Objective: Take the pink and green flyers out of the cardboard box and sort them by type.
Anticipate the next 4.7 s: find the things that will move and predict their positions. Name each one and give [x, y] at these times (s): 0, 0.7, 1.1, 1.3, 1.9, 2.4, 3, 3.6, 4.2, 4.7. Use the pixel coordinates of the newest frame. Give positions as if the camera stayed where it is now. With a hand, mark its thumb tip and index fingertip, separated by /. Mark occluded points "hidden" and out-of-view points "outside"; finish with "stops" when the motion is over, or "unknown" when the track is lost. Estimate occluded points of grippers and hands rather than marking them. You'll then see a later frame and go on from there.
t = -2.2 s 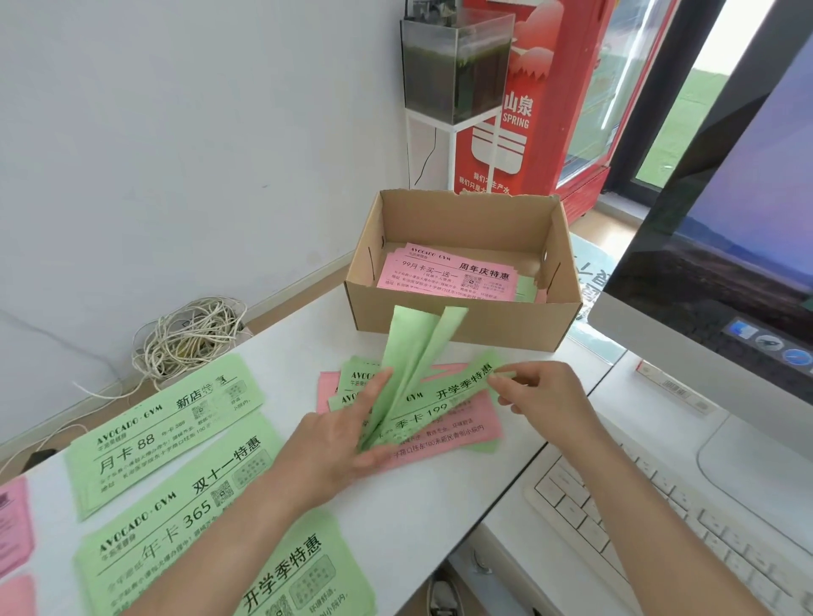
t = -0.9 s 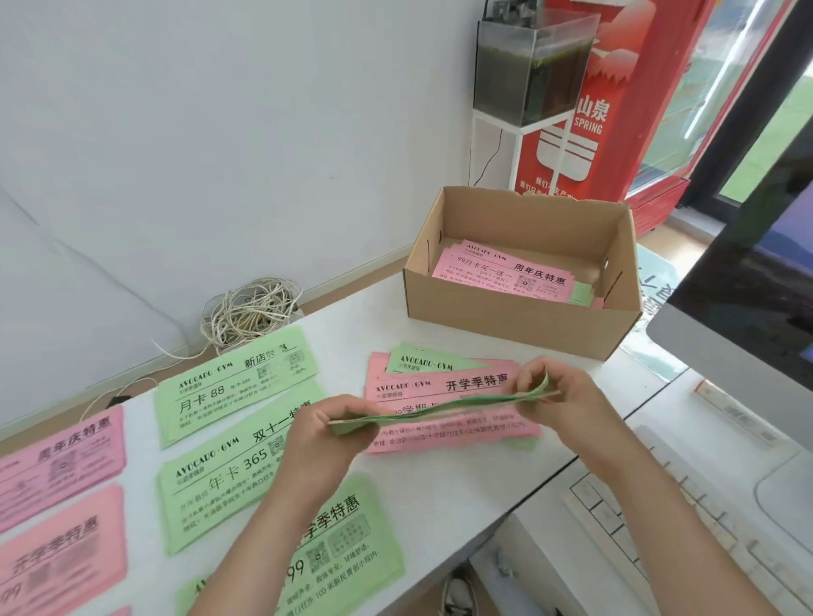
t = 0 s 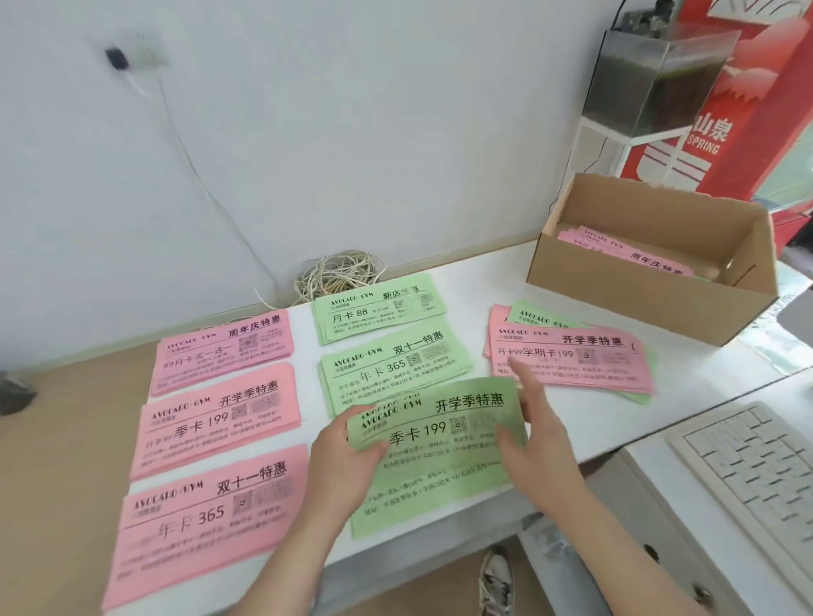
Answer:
bunch of green flyers: [438, 432] [521, 358] [492, 422] [453, 439] [444, 453] [452, 460] stops
bunch of pink flyers: [569, 358] [569, 358] [569, 358] [569, 358] [569, 358] [569, 358] [585, 346] [570, 323] [568, 307] [568, 345]
left hand: [393, 433]/[378, 399] [405, 489]/[397, 435] [413, 477]/[392, 416] [342, 441]/[345, 398] [423, 504]/[413, 433] [482, 401]/[487, 376] [543, 348]/[550, 328] [529, 374]/[549, 344] [544, 352]/[555, 302] [511, 370]/[548, 344]
right hand: [498, 422]/[503, 354] [592, 386]/[583, 355] [556, 408]/[535, 378] [521, 402]/[490, 378] [470, 490]/[465, 398] [581, 403]/[576, 364] [661, 354]/[645, 331] [629, 376]/[636, 333] [644, 352]/[636, 346] [641, 349]/[627, 338]

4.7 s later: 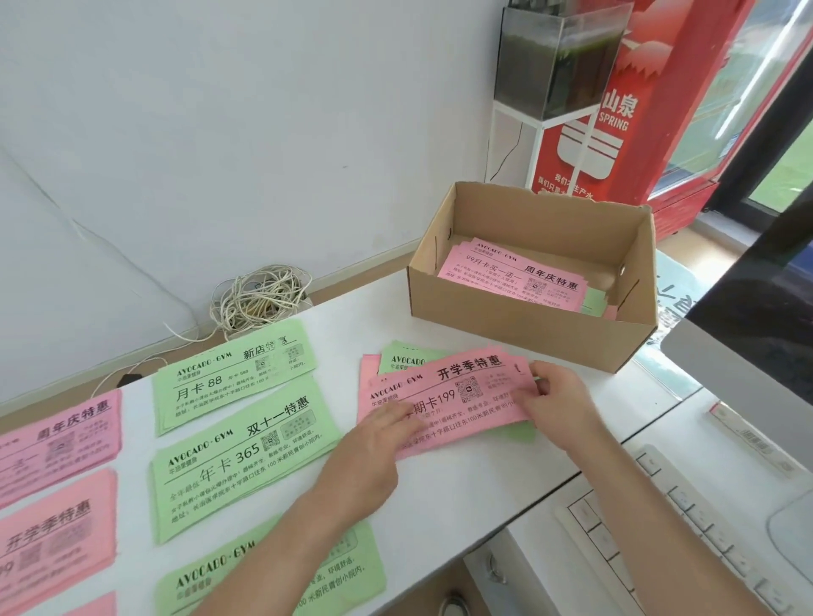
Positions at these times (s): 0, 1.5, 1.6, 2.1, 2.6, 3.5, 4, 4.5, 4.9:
bunch of pink flyers: [447, 399] [69, 539] [82, 536] [98, 526] [73, 525] stops
bunch of green flyers: [413, 358] [413, 358] [413, 358] [413, 358] [413, 358] [452, 391] [459, 381] [461, 381] [468, 376]
left hand: [381, 442]/[422, 403] outside outside outside outside [428, 418]/[426, 384] [444, 401]/[432, 376] [417, 398]/[409, 397] [420, 385]/[407, 398]
right hand: [525, 396]/[507, 388] [55, 532]/[48, 473] [41, 567]/[58, 485] [56, 577]/[52, 498] outside/[43, 555] [492, 443]/[500, 374] [535, 397]/[545, 366] [542, 366]/[551, 403] [530, 388]/[532, 390]

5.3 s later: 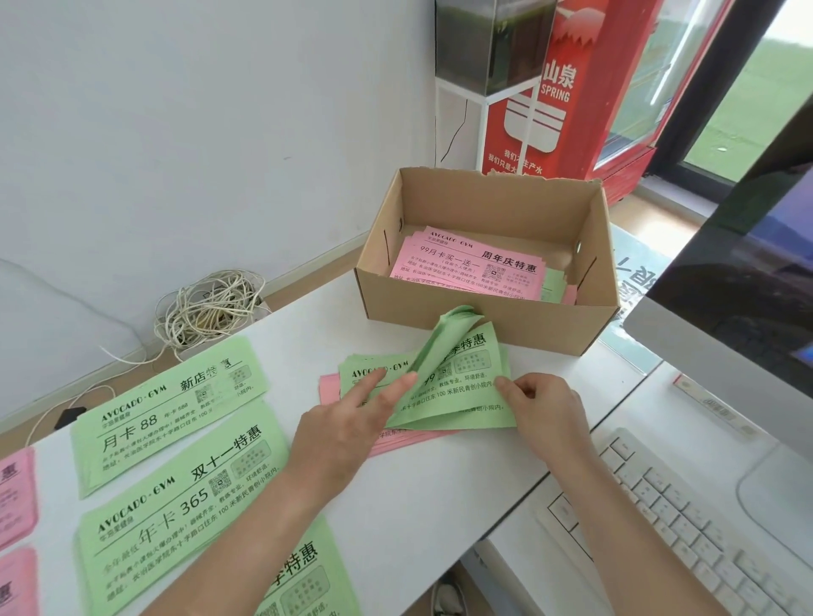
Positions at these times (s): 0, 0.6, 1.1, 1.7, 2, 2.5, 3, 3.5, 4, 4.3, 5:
bunch of green flyers: [438, 381] [429, 385] [426, 378] [430, 387] [431, 389] [400, 402] [195, 570] [173, 603] outside outside [277, 609]
left hand: [387, 412]/[407, 370] [416, 427]/[408, 375] [389, 389]/[370, 333] [376, 405]/[390, 355] [365, 432]/[386, 435] [329, 418]/[321, 386] outside outside outside outside [321, 527]/[331, 481]
right hand: [501, 374]/[506, 405] [501, 381]/[510, 412] [503, 381]/[509, 408] [535, 317]/[490, 361] [487, 341]/[485, 358] [493, 380]/[485, 372] [329, 494]/[287, 499] [289, 552]/[242, 533] outside/[289, 522] outside/[288, 542] [429, 470]/[426, 404]

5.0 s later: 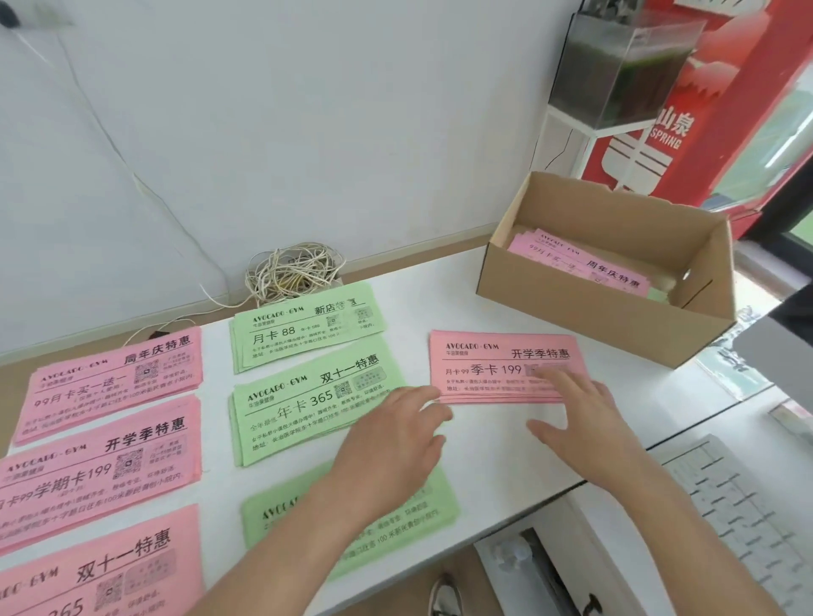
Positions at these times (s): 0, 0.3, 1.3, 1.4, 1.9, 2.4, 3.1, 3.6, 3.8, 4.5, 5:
bunch of pink flyers: [506, 366] [513, 365] [521, 369] [522, 368] [524, 356] [513, 354] [502, 330] [506, 339] [508, 339] [524, 367] [544, 368]
left hand: [446, 429]/[453, 399] [493, 393]/[481, 362] [482, 386]/[468, 359] [482, 382]/[471, 348] [472, 357]/[504, 313] [476, 403]/[488, 346] [482, 370]/[476, 372] [466, 343]/[458, 351] [470, 342]/[461, 344] [458, 380]/[480, 365] [467, 379]/[478, 354]
right hand: [529, 419]/[533, 365] [579, 391]/[574, 352] [599, 392]/[584, 375] [601, 389]/[587, 373] [596, 349]/[590, 337] [586, 374]/[580, 349] [571, 355]/[566, 368] [586, 360]/[590, 390] [585, 361]/[592, 391] [593, 370]/[585, 360] [617, 379]/[601, 326]

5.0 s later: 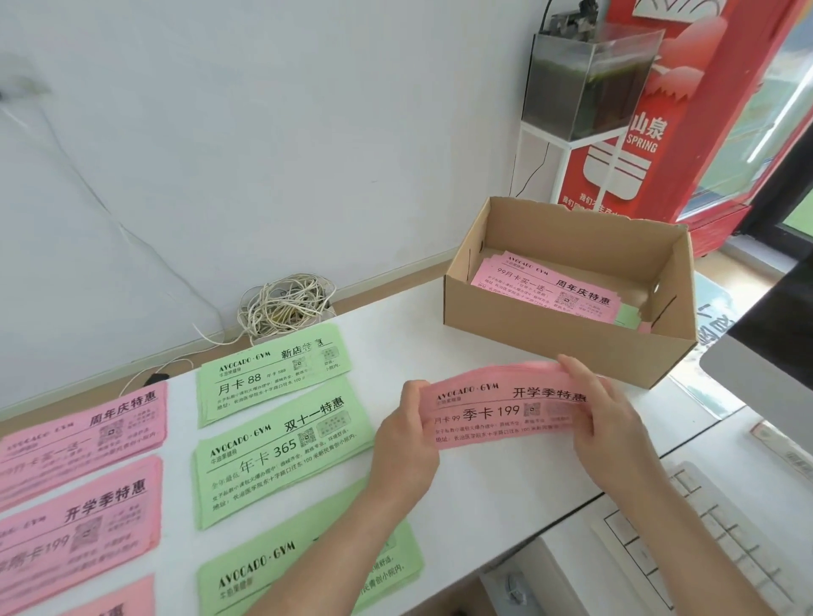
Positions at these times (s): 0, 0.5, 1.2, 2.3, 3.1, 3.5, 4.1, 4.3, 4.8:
bunch of pink flyers: [502, 405] [404, 389] [171, 496] [108, 522] [120, 495] stops
stack of pink and green flyers: [547, 288] [547, 288] [547, 288] [547, 288] [547, 288] [547, 288] [545, 303] [555, 299] [553, 315]
left hand: [427, 421]/[434, 395] [278, 413]/[291, 379] outside outside outside [303, 358]/[331, 355] [501, 286]/[486, 291] [521, 268]/[532, 261] [512, 308]/[522, 271]
right hand: [580, 410]/[559, 356] [466, 393]/[450, 336] [199, 519]/[158, 506] [96, 573]/[116, 479] [182, 459]/[179, 441] [463, 349]/[471, 293] [553, 288]/[562, 263] [549, 306]/[580, 269] [559, 307]/[573, 297]

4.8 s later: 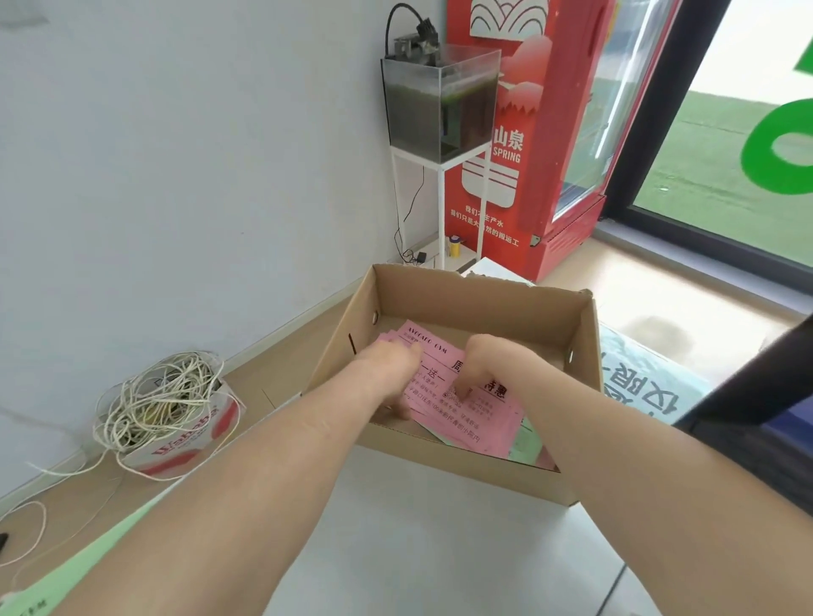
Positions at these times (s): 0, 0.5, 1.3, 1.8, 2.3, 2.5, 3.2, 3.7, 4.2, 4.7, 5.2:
stack of pink and green flyers: [455, 394] [442, 306] [389, 594] [390, 580] [378, 573] [375, 586] [362, 577] [358, 587] [358, 567] [356, 564] [310, 571]
left hand: [403, 414]/[407, 359] [392, 301]/[337, 213] [279, 611]/[283, 547] outside/[356, 593] [309, 590]/[305, 554] [330, 608]/[326, 554] [299, 599]/[303, 538] [296, 603]/[295, 543] [306, 608]/[304, 531] outside/[317, 556] outside/[319, 568]
right hand: [455, 403]/[469, 383] [460, 298]/[437, 288] [460, 589]/[431, 509] outside/[475, 591] [472, 605]/[469, 594] outside [458, 612]/[452, 550] [473, 594]/[454, 540] outside/[394, 578] outside/[430, 560] outside/[329, 586]

